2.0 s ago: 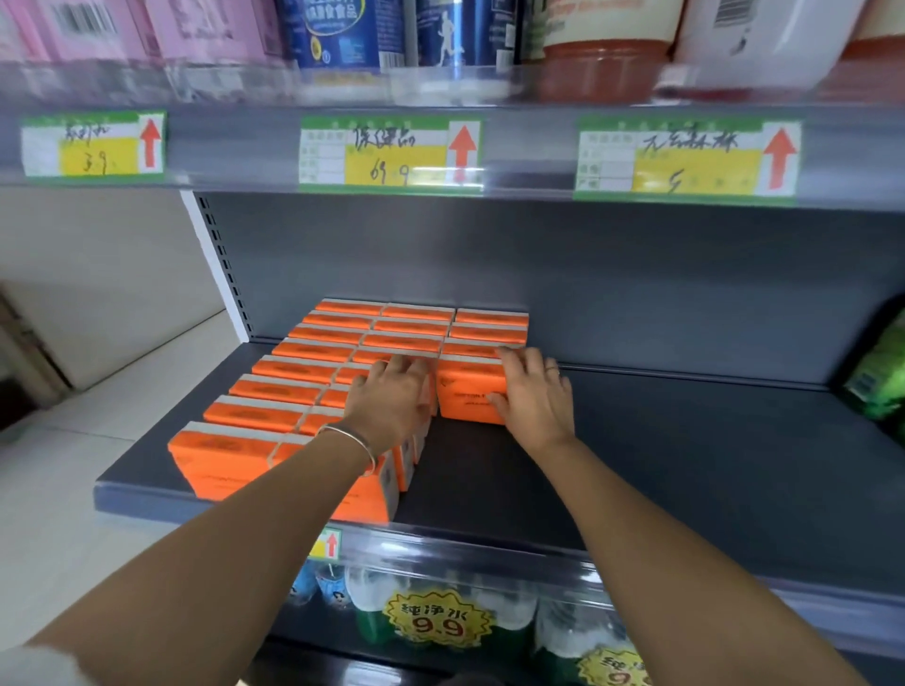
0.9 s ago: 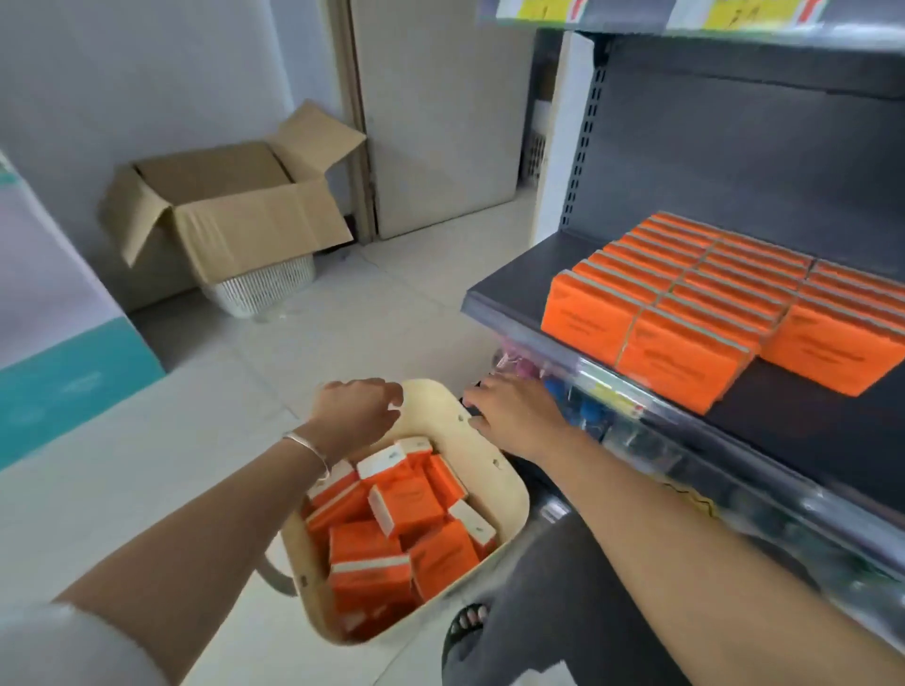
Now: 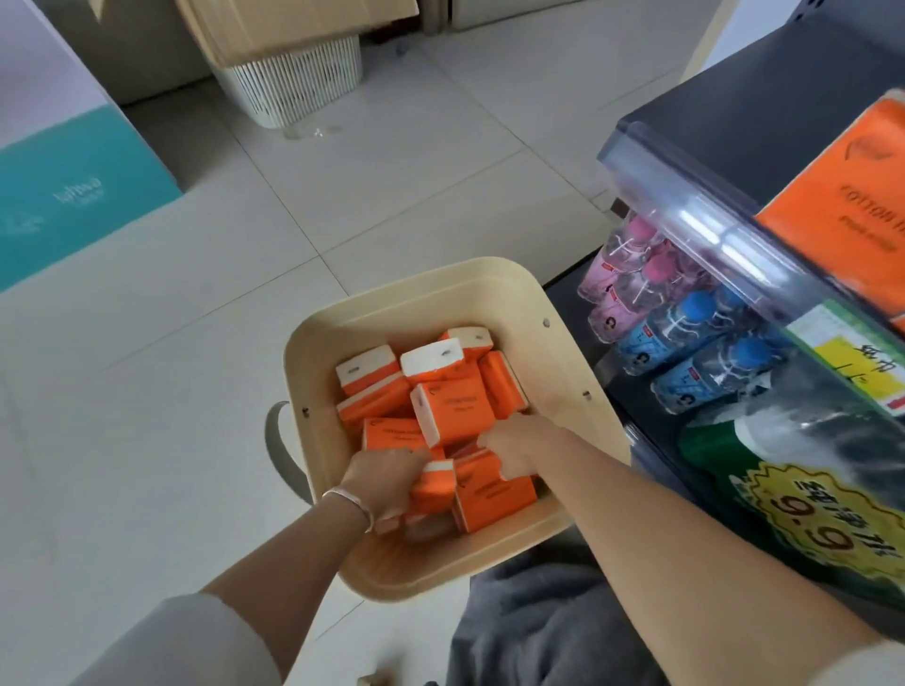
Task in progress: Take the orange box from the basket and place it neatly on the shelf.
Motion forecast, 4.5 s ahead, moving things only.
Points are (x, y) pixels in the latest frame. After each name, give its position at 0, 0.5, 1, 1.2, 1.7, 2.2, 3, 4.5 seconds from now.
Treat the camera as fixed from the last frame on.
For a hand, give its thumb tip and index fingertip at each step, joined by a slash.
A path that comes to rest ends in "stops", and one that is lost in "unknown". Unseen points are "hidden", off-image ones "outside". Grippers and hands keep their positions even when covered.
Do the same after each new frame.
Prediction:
orange tissue pack: (431, 485) (412, 467) (445, 303) (529, 184) hidden outside outside outside
orange tissue pack: (492, 491) (486, 498) (538, 336) (662, 243) hidden outside outside outside
left hand: (419, 488)/(432, 460) (422, 474)/(423, 437) (438, 312)/(424, 267) (491, 216)/(496, 131) unknown
right hand: (505, 466)/(492, 457) (503, 491)/(480, 462) (549, 333)/(558, 300) (672, 240)/(698, 171) unknown

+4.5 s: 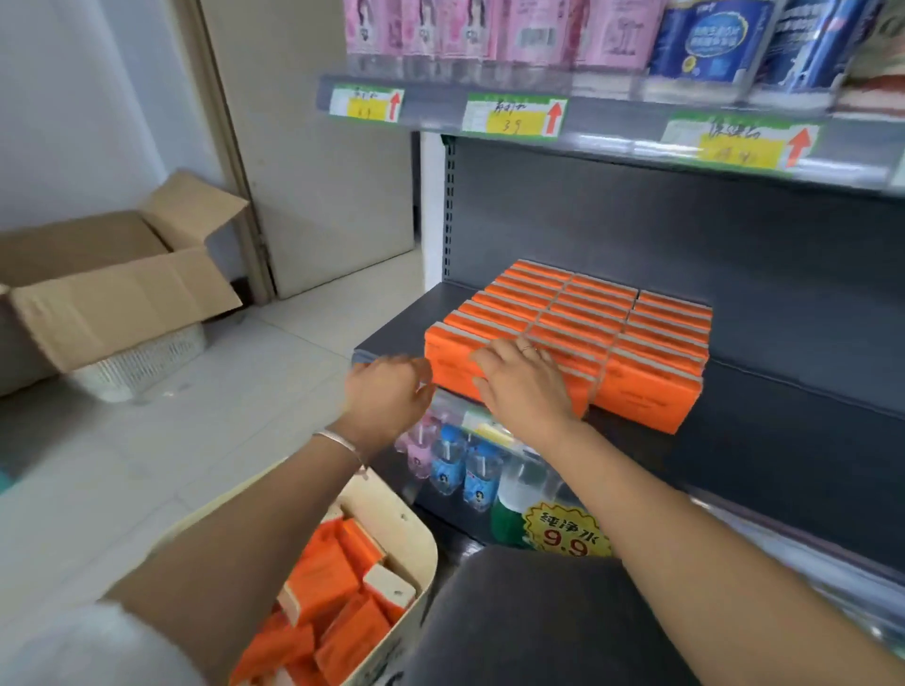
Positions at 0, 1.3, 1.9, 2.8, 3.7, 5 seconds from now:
orange tissue pack: hidden (296, 542) (290, 538) (309, 432) (566, 327) (643, 340)
orange tissue pack: (320, 580) (303, 604) (329, 619) (339, 489) (639, 418) (640, 392)
left hand: (428, 377)/(429, 377) (268, 550)/(272, 536) (268, 539)/(270, 508) (279, 454)/(279, 423) (533, 337)/(534, 298) (622, 353)/(655, 308)
right hand: (480, 386)/(479, 368) (325, 601)/(303, 560) (337, 610)/(316, 571) (350, 487)/(334, 458) (642, 430)/(637, 378) (649, 363)/(674, 312)

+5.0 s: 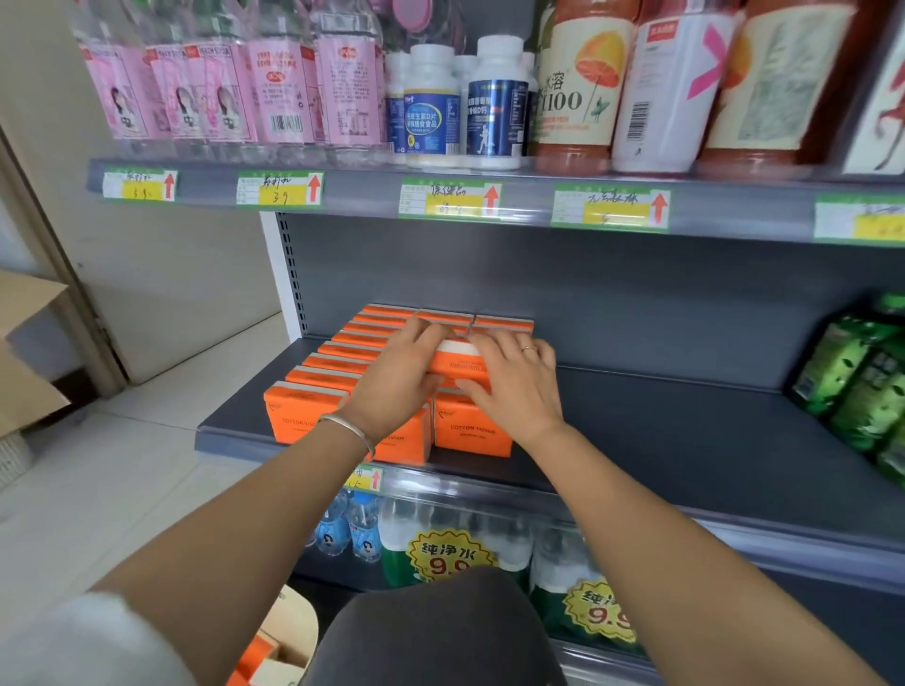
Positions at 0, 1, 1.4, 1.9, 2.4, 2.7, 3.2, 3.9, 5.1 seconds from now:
orange tissue pack: (460, 362) (458, 437) (477, 446) stops
orange tissue pack: outside outside outside outside outside outside outside (99, 608) (502, 332)
orange tissue pack: outside outside outside outside outside outside (245, 674) (203, 542) (551, 331)
left hand: (432, 379)/(450, 334) (389, 441)/(418, 398) (305, 448)/(324, 420) (119, 630)/(139, 609) outside outside outside (118, 600)/(125, 548) (472, 343)/(469, 303)
right hand: (459, 382)/(470, 334) (458, 430)/(463, 400) (343, 444)/(339, 418) (194, 627)/(190, 603) (246, 648)/(241, 641) (256, 683)/(252, 666) (244, 635)/(238, 638) (218, 522)/(226, 495) (552, 365)/(574, 338)

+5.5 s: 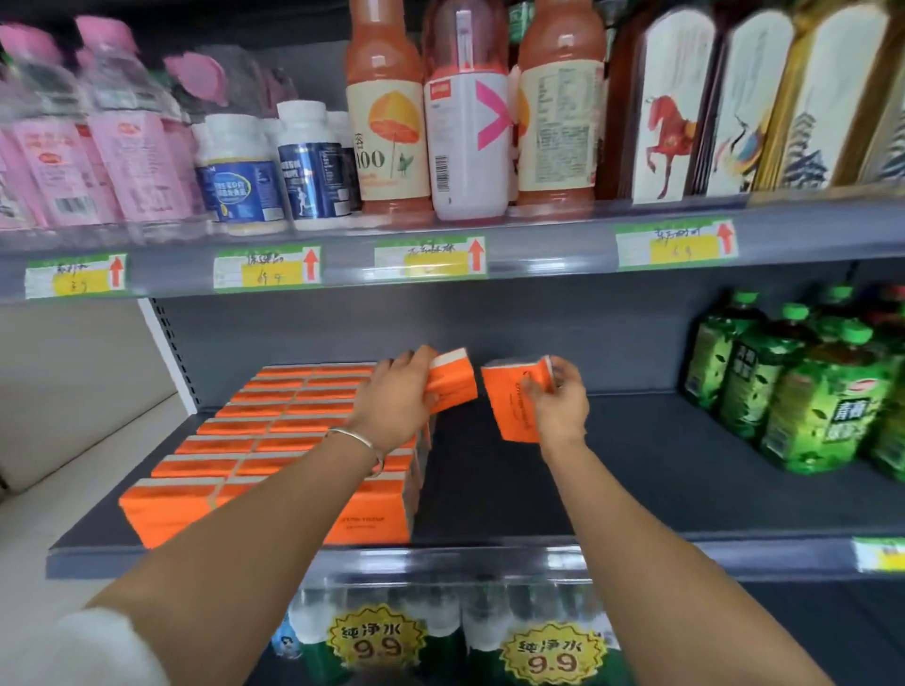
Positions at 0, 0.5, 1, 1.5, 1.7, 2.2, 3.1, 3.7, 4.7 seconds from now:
orange tissue pack: (450, 380) (474, 374) (493, 378) (512, 401) (509, 402) (501, 399) (522, 385) stops
orange tissue pack: (518, 399) (505, 384) (508, 394) (518, 363) stops
left hand: (432, 392)/(433, 354) (466, 367)/(465, 337) (479, 368)/(483, 339) (488, 384)/(495, 355) (486, 387)/(492, 365) (450, 401)/(456, 381) outside outside outside
right hand: (523, 377)/(540, 357) (513, 377)/(498, 359) (528, 375)/(516, 347) (534, 398)/(531, 370) (533, 387)/(528, 356) (498, 398)/(494, 369) outside outside outside

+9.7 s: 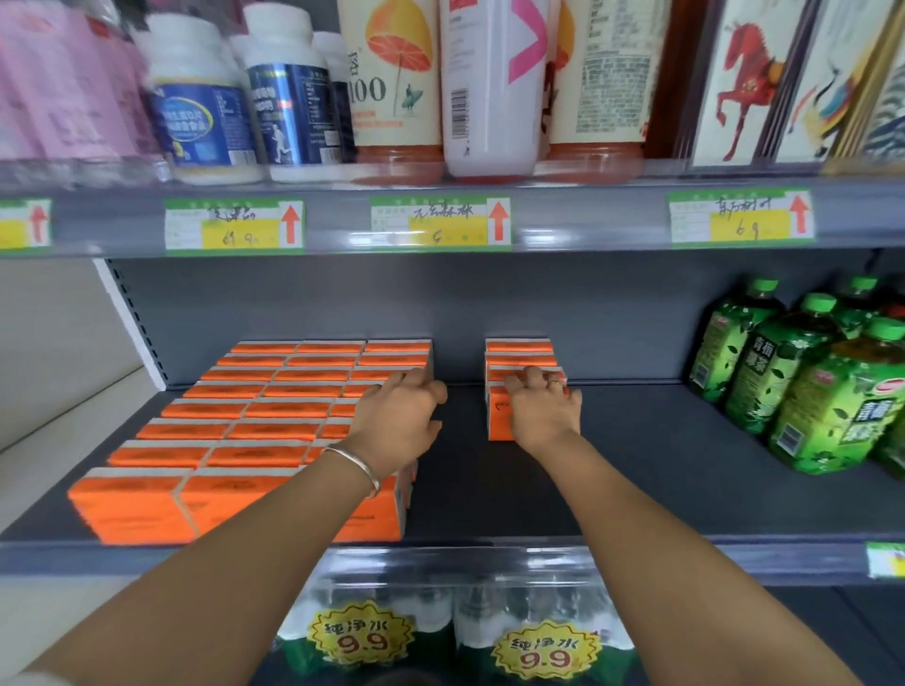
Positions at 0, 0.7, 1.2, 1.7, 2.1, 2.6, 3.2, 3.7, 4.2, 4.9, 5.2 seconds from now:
orange tissue pack: (506, 414) (525, 406) (525, 406) (525, 406) (525, 406) (525, 406) (525, 406) (525, 406) (525, 406) (525, 406) hidden
orange tissue pack: outside outside outside outside outside outside outside outside (336, 398) (463, 390) (482, 409)
orange tissue pack: outside outside outside outside outside outside outside (164, 485) (469, 401) (520, 429) (517, 445)
left hand: (436, 412)/(445, 384) outside outside outside outside outside outside outside (318, 409)/(292, 371) (439, 390)/(425, 359) (457, 400)/(448, 358)
right hand: (527, 420)/(512, 378) (61, 612)/(79, 584) outside outside outside outside outside/(15, 606) (154, 490)/(212, 438) (479, 417)/(501, 380) (546, 420)/(533, 383) (544, 422)/(532, 379)

